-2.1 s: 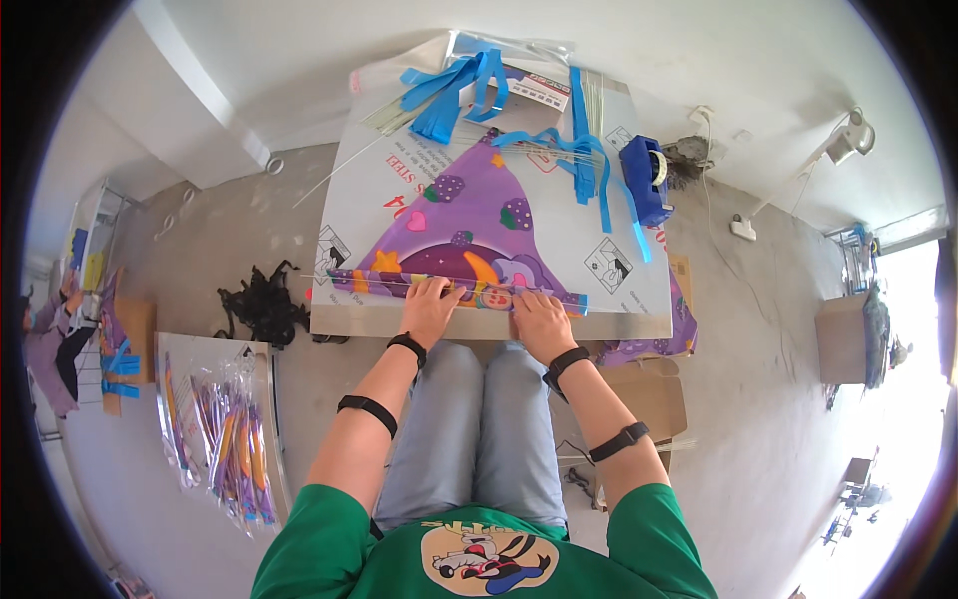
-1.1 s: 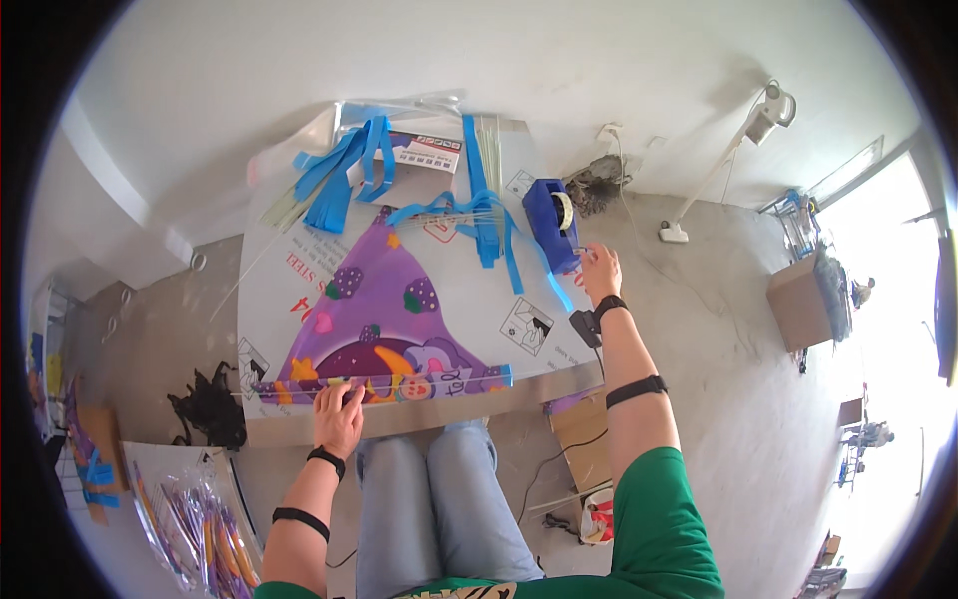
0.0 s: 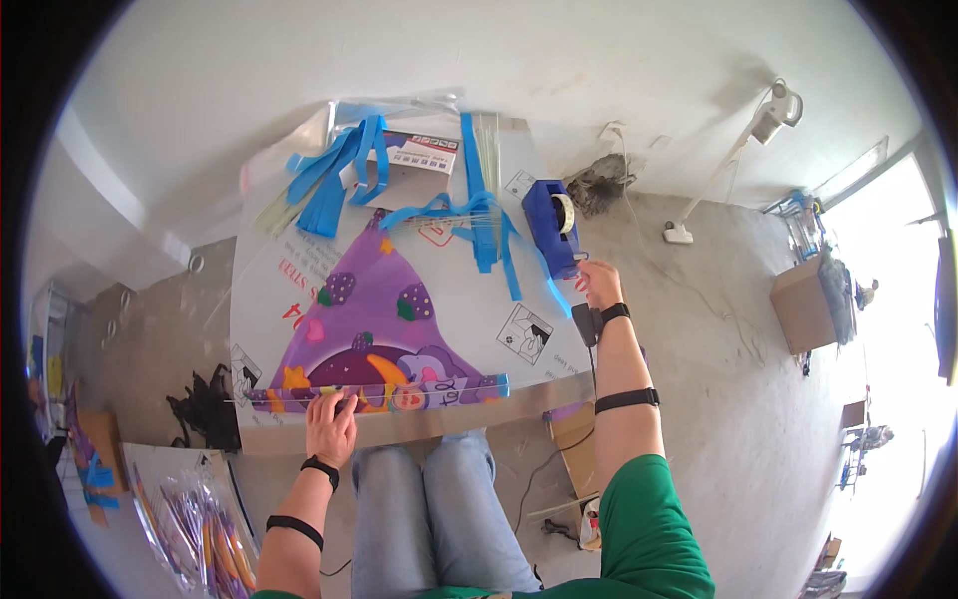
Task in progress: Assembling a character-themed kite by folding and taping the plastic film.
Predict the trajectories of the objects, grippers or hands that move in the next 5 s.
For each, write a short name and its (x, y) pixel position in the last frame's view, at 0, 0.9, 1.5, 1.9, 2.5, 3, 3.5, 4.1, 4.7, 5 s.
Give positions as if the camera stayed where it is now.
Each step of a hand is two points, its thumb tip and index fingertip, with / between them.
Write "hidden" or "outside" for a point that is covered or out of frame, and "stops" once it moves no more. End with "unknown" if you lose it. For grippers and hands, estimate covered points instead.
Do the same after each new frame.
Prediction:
left hand: (349, 417)/(354, 396) (359, 412)/(359, 391) (365, 412)/(364, 388) (365, 410)/(365, 386) (365, 410)/(365, 387) (364, 409)/(364, 387) (341, 389)/(338, 366) (331, 380)/(315, 352) stops
right hand: (580, 262)/(578, 266) (503, 312)/(501, 308) (393, 381)/(398, 368) (396, 381)/(406, 371) (391, 380)/(407, 362) (384, 389)/(405, 376) (384, 389)/(406, 383) (375, 305)/(373, 297) (363, 259)/(359, 254) (372, 266)/(368, 266)

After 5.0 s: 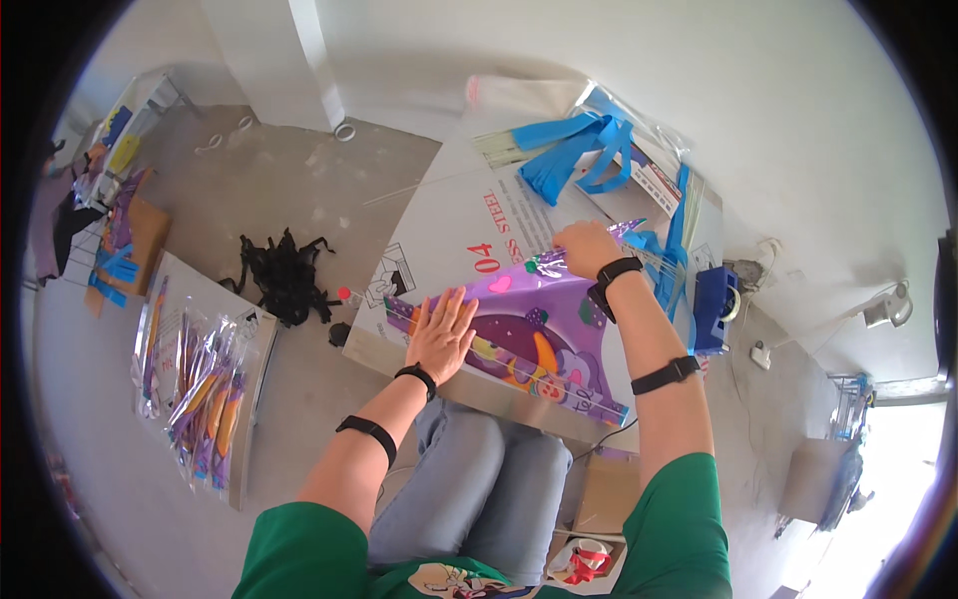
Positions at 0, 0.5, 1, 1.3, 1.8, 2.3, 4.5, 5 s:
purple cartoon kite with blue tails: (524, 326) (517, 337) (515, 341) (523, 342) (520, 342) (574, 345) (537, 348) (532, 347)
left hand: (471, 332)/(474, 299) (467, 327)/(476, 298) (464, 327)/(468, 304) (456, 326)/(463, 304) (444, 322)/(452, 299) (568, 348)/(570, 338) (505, 331)/(528, 319) (480, 328)/(510, 321)
right hand: (573, 257)/(566, 254) (564, 362)/(556, 336) (546, 376)/(553, 351) (546, 373)/(552, 354) (539, 377)/(545, 366) (539, 371)/(540, 365) (542, 376)/(544, 360) (551, 391)/(550, 381)

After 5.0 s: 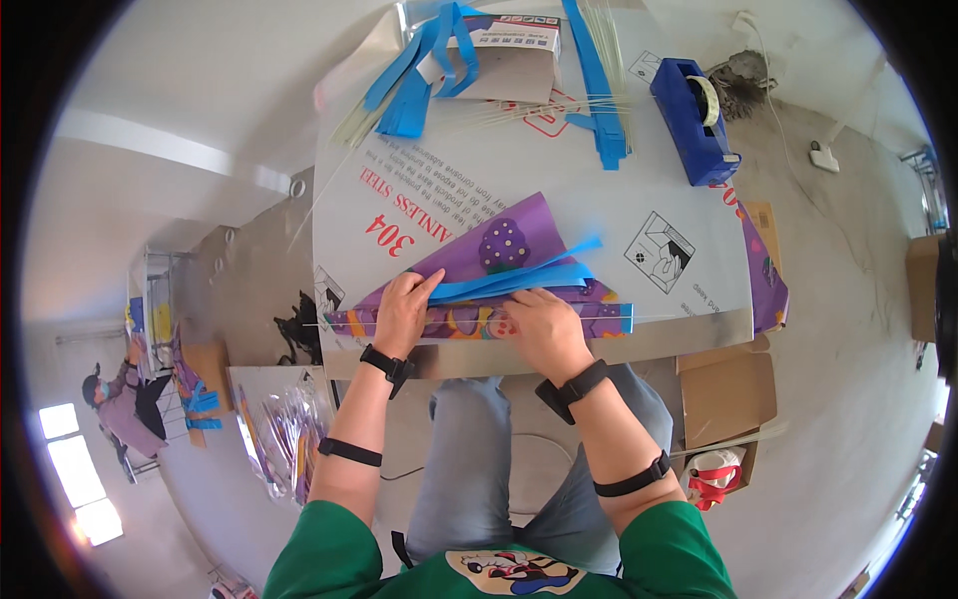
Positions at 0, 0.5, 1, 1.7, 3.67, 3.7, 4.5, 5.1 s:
purple cartoon kite with blue tails: (479, 288) (478, 289) (475, 290) (472, 291) (474, 269) (475, 268) (481, 262) (477, 271)
left hand: (422, 296)/(443, 274) (412, 305)/(428, 286) (405, 306)/(426, 288) (419, 313)/(429, 283) (423, 304)/(435, 287) (423, 305)/(435, 286) (401, 287)/(407, 275) (422, 298)/(419, 281)
right hand: (522, 325)/(514, 315) (523, 321)/(523, 318) (527, 308)/(508, 278) (528, 310)/(514, 282) (583, 293)/(576, 279) (584, 291)/(578, 277) (587, 272)/(586, 259) (589, 281)/(588, 272)

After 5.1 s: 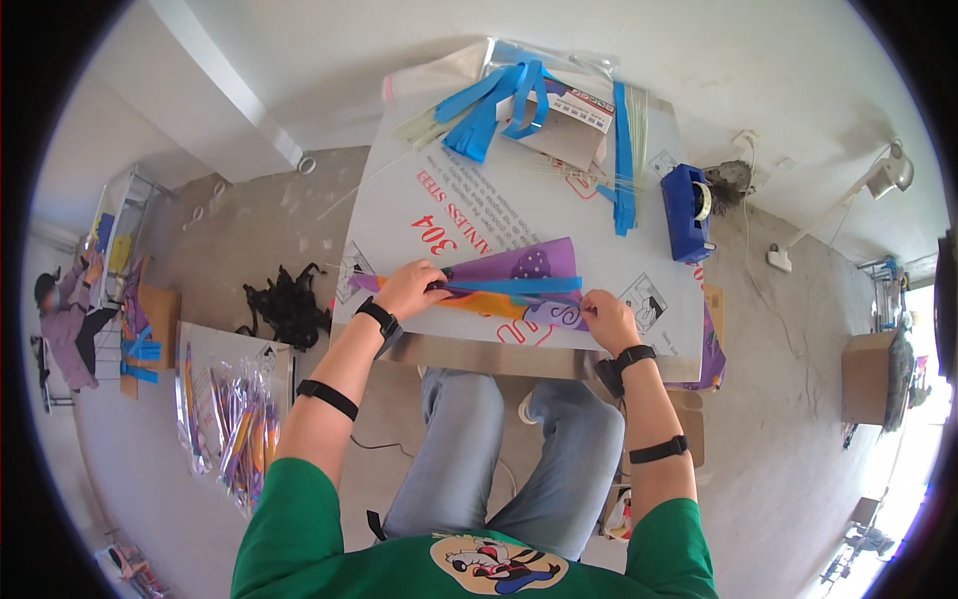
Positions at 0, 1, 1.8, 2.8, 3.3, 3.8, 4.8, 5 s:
left hand: (441, 298)/(441, 283) (437, 329)/(447, 299) (437, 300)/(448, 288) (436, 299)/(443, 291) (432, 299)/(442, 290) (443, 321)/(465, 301) (433, 310)/(457, 296) (424, 294)/(451, 286)
right hand: (584, 314)/(585, 307) (553, 335)/(546, 310) (547, 336)/(540, 308) (551, 293)/(555, 289) (557, 308)/(557, 303) (553, 317)/(550, 312) (566, 343)/(558, 318) (579, 332)/(572, 314)

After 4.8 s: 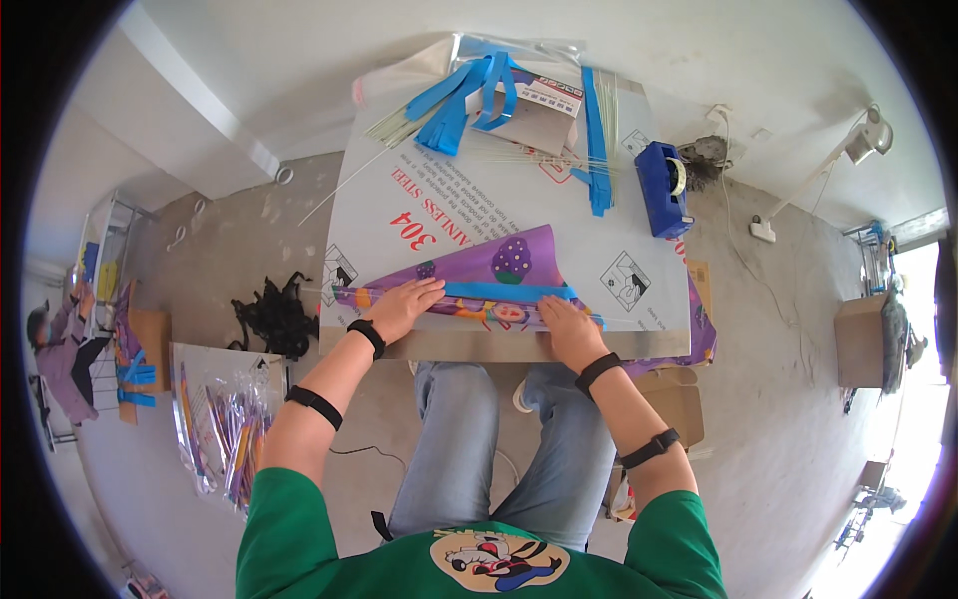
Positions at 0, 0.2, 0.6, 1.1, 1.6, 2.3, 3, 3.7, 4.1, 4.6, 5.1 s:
purple cartoon kite with blue tails: (476, 288) (480, 281) (479, 277) (468, 279) (475, 278) (475, 278) (470, 289) (479, 285) (471, 283) (464, 274) (494, 212)
left hand: (419, 306)/(441, 290) (409, 290)/(434, 280) (389, 285)/(398, 272) (353, 294)/(359, 276) (416, 294)/(433, 268) (450, 316)/(456, 279) (389, 302)/(383, 288) (476, 328)/(477, 283) (474, 324)/(472, 279) (467, 314)/(465, 272) (428, 275)/(429, 274)
right hand: (553, 327)/(544, 304) (566, 316)/(558, 299) (564, 299)/(561, 287) (564, 298)/(562, 285) (563, 297)/(561, 282) (493, 323)/(493, 292) (559, 294)/(563, 291) (544, 266)/(549, 249) (520, 291)/(528, 290) (517, 290)/(517, 277) (492, 300)/(485, 291)

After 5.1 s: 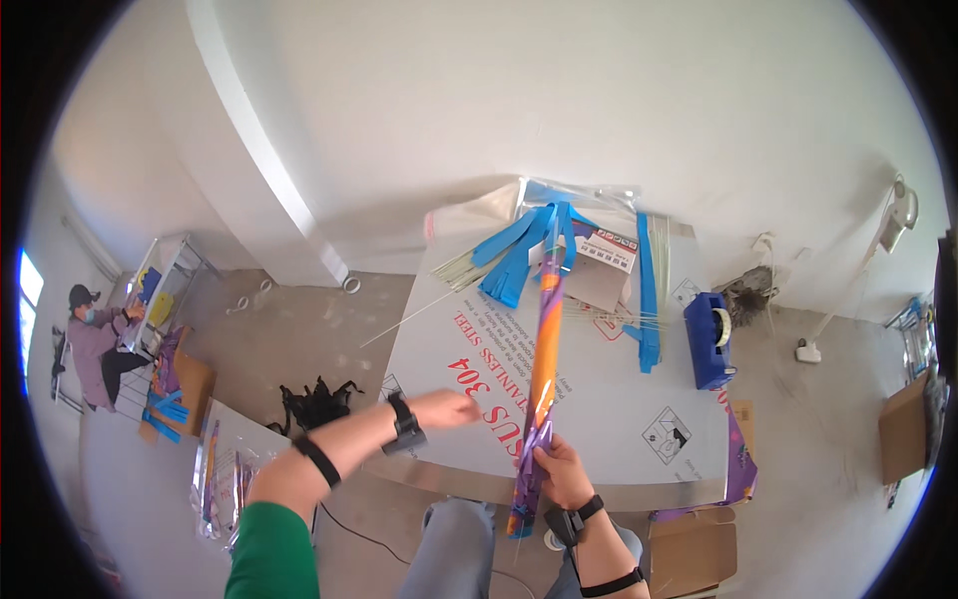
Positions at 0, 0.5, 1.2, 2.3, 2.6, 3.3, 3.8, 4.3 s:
purple cartoon kite with blue tails: (545, 367) (508, 367) (513, 373) (613, 569) outside outside outside outside
clear plastic sleeve: hidden (468, 212) (471, 215) (476, 457) (494, 471) (495, 473) (498, 475) (504, 483)
left hand: (476, 418)/(477, 416) (438, 254)/(433, 235) (436, 256)/(431, 253) (550, 541)/(544, 539) (559, 549)/(539, 552) (545, 553)/(542, 551) (547, 549)/(543, 547) (554, 560)/(555, 556)
right hand: (534, 449)/(528, 440) (512, 459)/(512, 455) (516, 459)/(522, 463) outside outside outside outside outside

